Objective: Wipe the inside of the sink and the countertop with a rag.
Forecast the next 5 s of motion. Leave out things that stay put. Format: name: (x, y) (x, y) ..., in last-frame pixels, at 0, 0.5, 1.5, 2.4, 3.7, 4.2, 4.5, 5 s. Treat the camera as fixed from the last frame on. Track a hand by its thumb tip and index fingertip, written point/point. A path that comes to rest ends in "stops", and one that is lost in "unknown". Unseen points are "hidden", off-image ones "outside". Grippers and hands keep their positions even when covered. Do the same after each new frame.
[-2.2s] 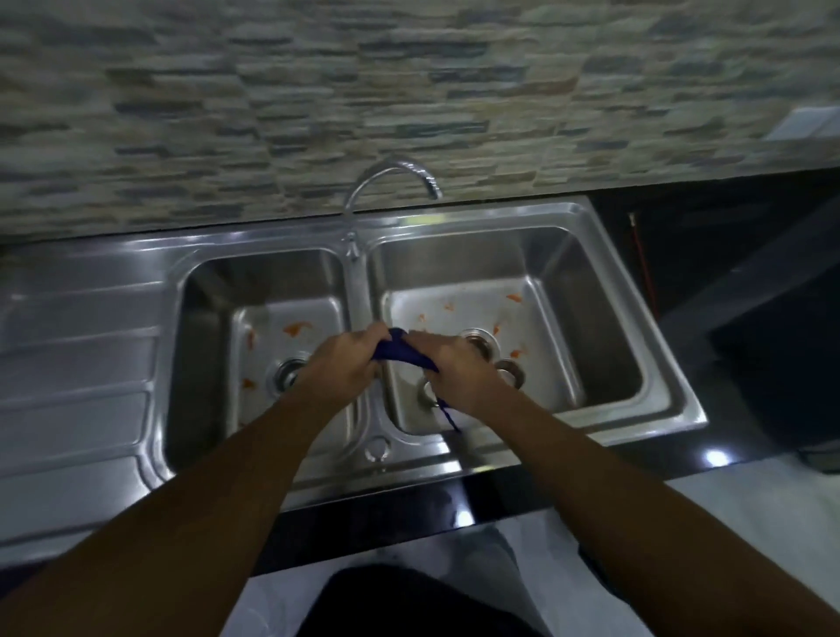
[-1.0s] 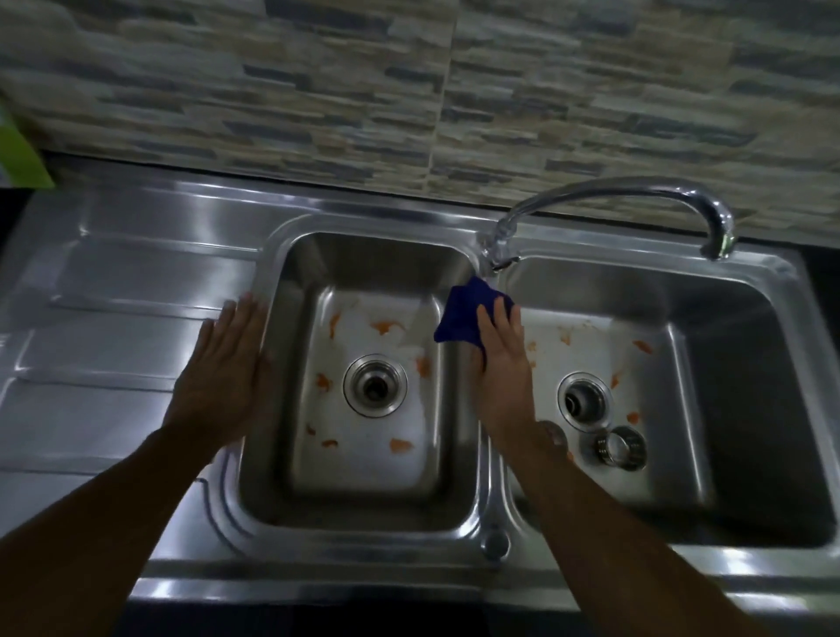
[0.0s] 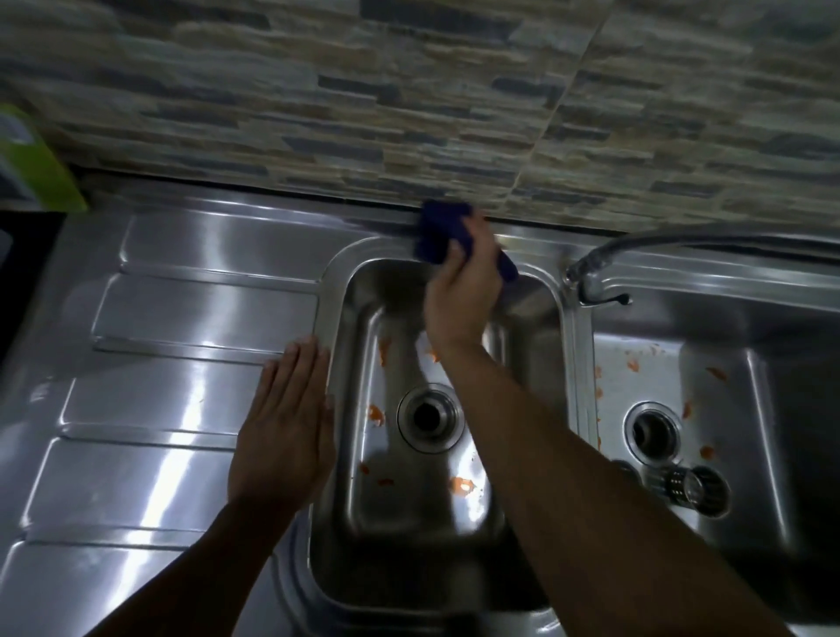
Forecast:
blue rag: (453, 234) (503, 262) (278, 327) (266, 585) (481, 334) (392, 327) (480, 340) (378, 409)
left hand: (329, 399)/(321, 353) (327, 401)/(319, 354) (201, 498)/(191, 440) (193, 510)/(189, 443) (331, 351)/(328, 305) (331, 346)/(330, 305) (325, 349)/(329, 306) (325, 355)/(328, 305)
right hand: (461, 249)/(471, 223) (506, 305)/(494, 251) (290, 371)/(288, 331) (303, 628)/(281, 587) (471, 356)/(489, 330) (358, 352)/(368, 321) (462, 361)/(469, 329) (373, 462)/(355, 423)

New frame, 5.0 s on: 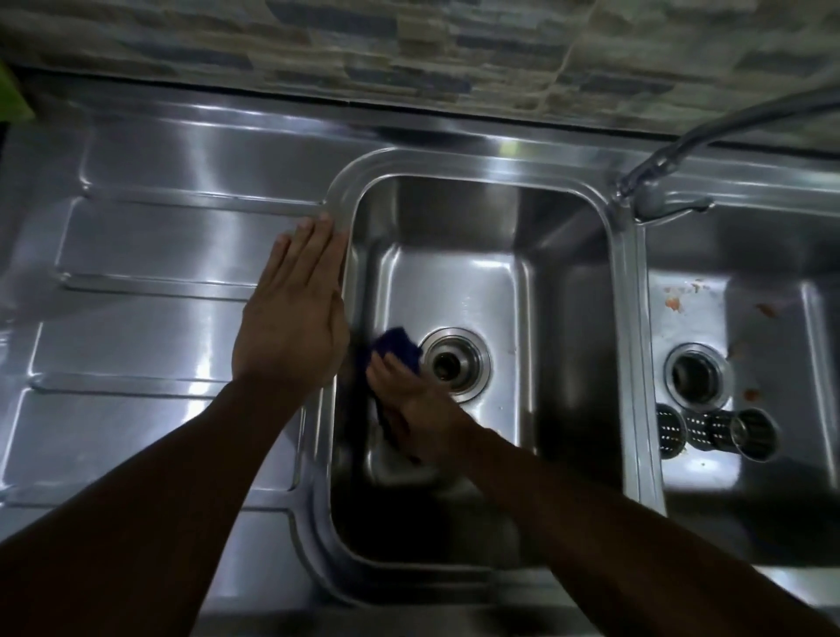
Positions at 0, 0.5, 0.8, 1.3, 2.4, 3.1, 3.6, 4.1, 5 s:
blue rag: (395, 357) (409, 275) (400, 414) (510, 313) (512, 299) (481, 506) (712, 554) outside (657, 217)
left hand: (335, 288)/(335, 230) (338, 284)/(336, 232) (333, 284)/(336, 228) (334, 283)/(336, 231) (332, 282)/(339, 228) (352, 299)/(360, 269) (508, 488)/(522, 452) (665, 408)/(650, 351) (659, 291)/(642, 237)
right hand: (392, 413)/(371, 373) (391, 313)/(391, 273) (417, 469)/(388, 432) (478, 360)/(491, 306) (507, 336)/(500, 288) (458, 528)/(466, 501) (706, 594)/(704, 551) outside (672, 246)/(676, 191)

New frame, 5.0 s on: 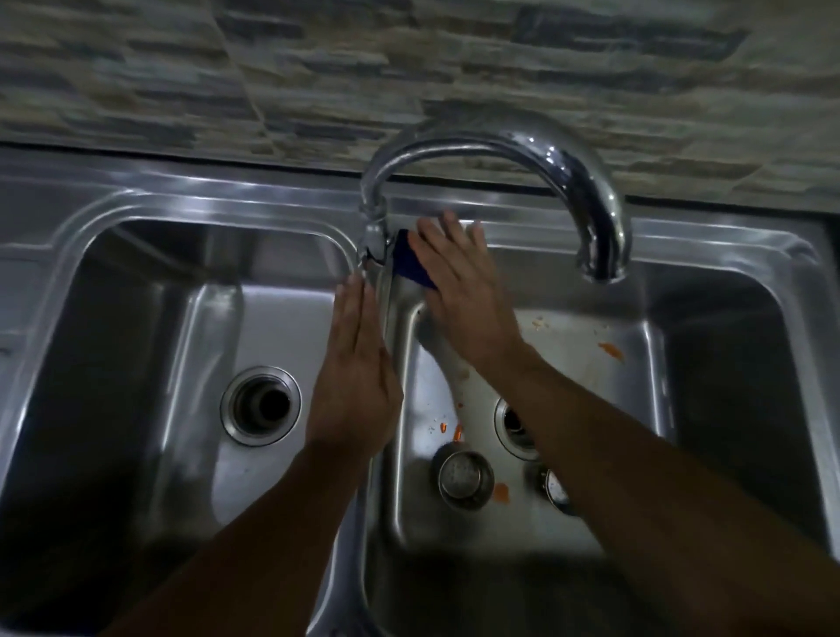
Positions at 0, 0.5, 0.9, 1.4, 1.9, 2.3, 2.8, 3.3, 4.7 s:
blue rag: (412, 259) (408, 230) (612, 248) (498, 243) (792, 282) outside outside (352, 503) (447, 322)
left hand: (379, 337)/(366, 281) (379, 339)/(368, 283) (379, 341)/(367, 284) (374, 345)/(368, 289) (531, 492)/(506, 417) (554, 618)/(538, 545) outside/(340, 567) outside/(238, 564) (382, 343)/(356, 295)
right hand: (437, 287)/(423, 233) (439, 248)/(427, 198) (635, 282)/(631, 238) (495, 289)/(488, 223) (811, 323)/(814, 280) outside outside (340, 562)/(353, 488) (415, 362)/(419, 318)

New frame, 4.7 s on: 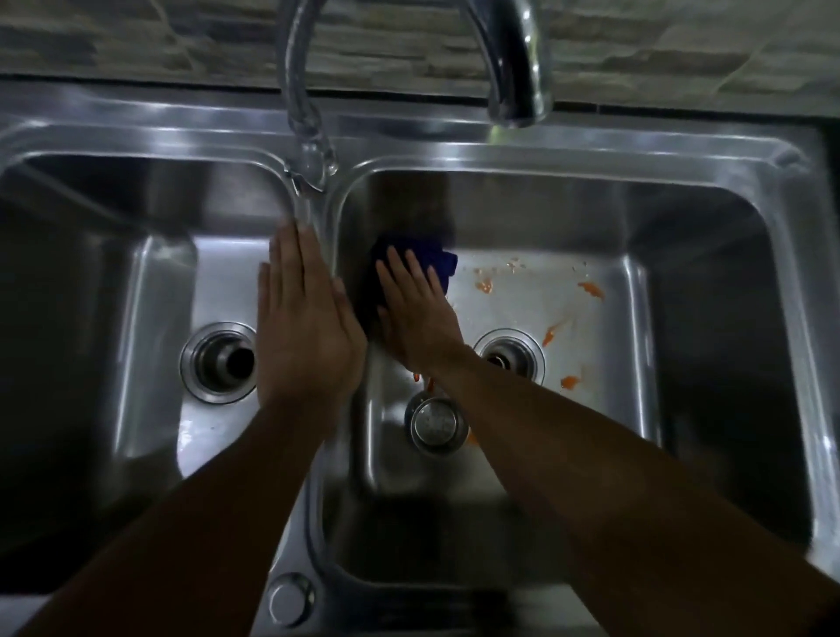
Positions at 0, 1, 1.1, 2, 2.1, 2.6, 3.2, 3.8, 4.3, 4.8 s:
blue rag: (415, 265) (463, 290) (551, 294) (488, 282) (549, 294) (620, 347) (558, 376) (559, 369) (588, 390) (576, 363)
metal basket strainer: (544, 425) (544, 425) (544, 425) (544, 425) (544, 425) (544, 425) (518, 406) (474, 483) stops
left hand: (330, 280)/(299, 228) (356, 307)/(349, 239) (356, 306)/(348, 237) (366, 302)/(352, 241) (396, 330)/(403, 267) (546, 465)/(556, 388) (535, 451)/(516, 364) (502, 534)/(465, 438) (506, 526)/(467, 441) (514, 525)/(477, 442)
right hand: (383, 309)/(385, 263) (477, 349)/(452, 298) (558, 348)/(542, 302) (474, 324)/(469, 282) (527, 335)/(527, 291) (596, 383)/(601, 338) (559, 432)/(526, 388) (562, 418)/(526, 377) (601, 435)/(561, 402) (564, 403)/(541, 361)

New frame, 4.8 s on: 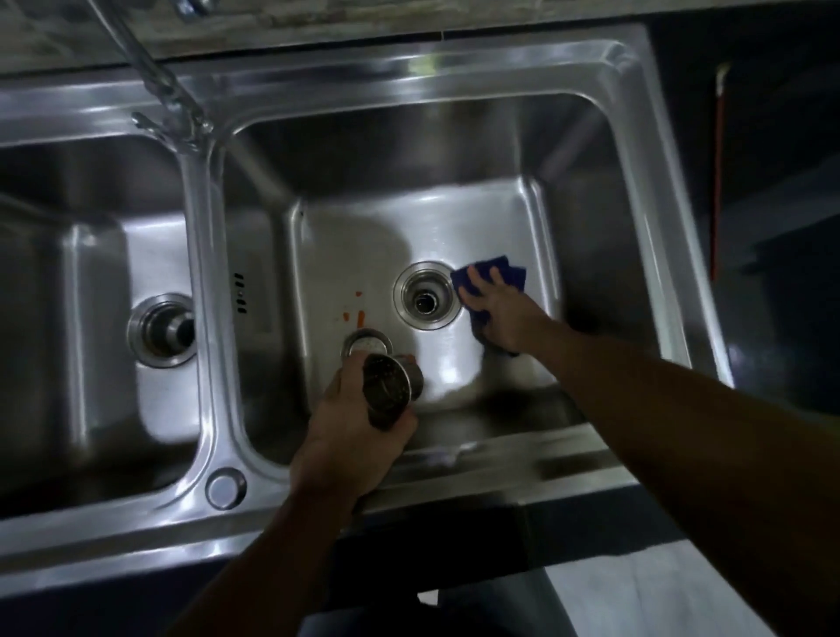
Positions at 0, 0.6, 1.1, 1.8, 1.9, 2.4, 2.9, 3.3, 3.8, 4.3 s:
blue rag: (488, 284) (450, 403) (498, 351) (515, 299) (513, 300) (508, 302) (488, 316) (395, 373) (360, 274) (377, 234)
metal basket strainer: (387, 389) (393, 342) (431, 257) (488, 217) (490, 212) (481, 218) stops
metal basket strainer: (366, 345) (366, 345) (366, 345) (366, 345) (366, 345) (366, 345) (372, 347) (290, 246) (296, 248) (297, 251)
left hand: (412, 410)/(377, 349) (417, 368)/(409, 341) (448, 267)/(434, 257) (504, 239)/(478, 179) (508, 235)/(477, 171) (443, 264)/(407, 220) (410, 365)/(366, 316) (301, 278)/(293, 199) (303, 274)/(297, 199) (301, 276)/(299, 208)
right hand: (482, 321)/(460, 288) (444, 414)/(433, 333) (488, 368)/(477, 301) (513, 336)/(504, 291) (513, 334)/(504, 292) (503, 330)/(504, 296) (481, 343)/(485, 310) (422, 406)/(385, 396) (335, 326)/(306, 286) (382, 269)/(356, 235)

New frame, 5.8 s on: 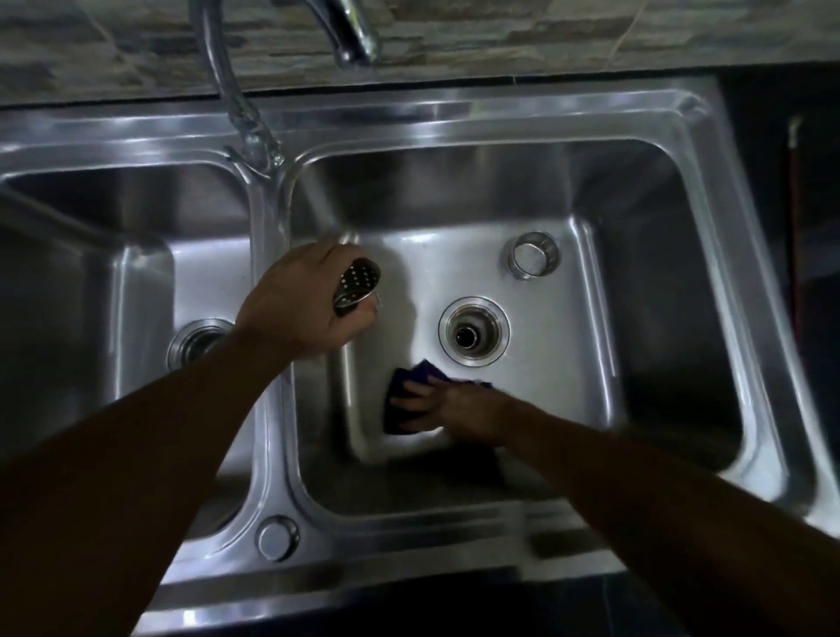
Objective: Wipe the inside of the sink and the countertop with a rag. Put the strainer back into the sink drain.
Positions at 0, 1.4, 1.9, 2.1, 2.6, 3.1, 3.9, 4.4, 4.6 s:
blue rag: (417, 395) (484, 399) (480, 399) (481, 405) (599, 465) outside outside outside outside
metal basket strainer: (354, 285) (411, 261) (419, 266) (409, 269) stops
left hand: (375, 301)/(367, 266) (433, 280)/(410, 236) (435, 298)/(423, 248) (444, 405)/(464, 338) (589, 422)/(553, 417) outside outside (670, 412)/(668, 344) (531, 388)/(528, 324)
right hand: (433, 422)/(399, 418) (497, 415)/(489, 360) (495, 421)/(493, 371) (488, 427)/(492, 378) (565, 491)/(608, 438) outside outside (781, 465)/(795, 391) (667, 444)/(656, 375)

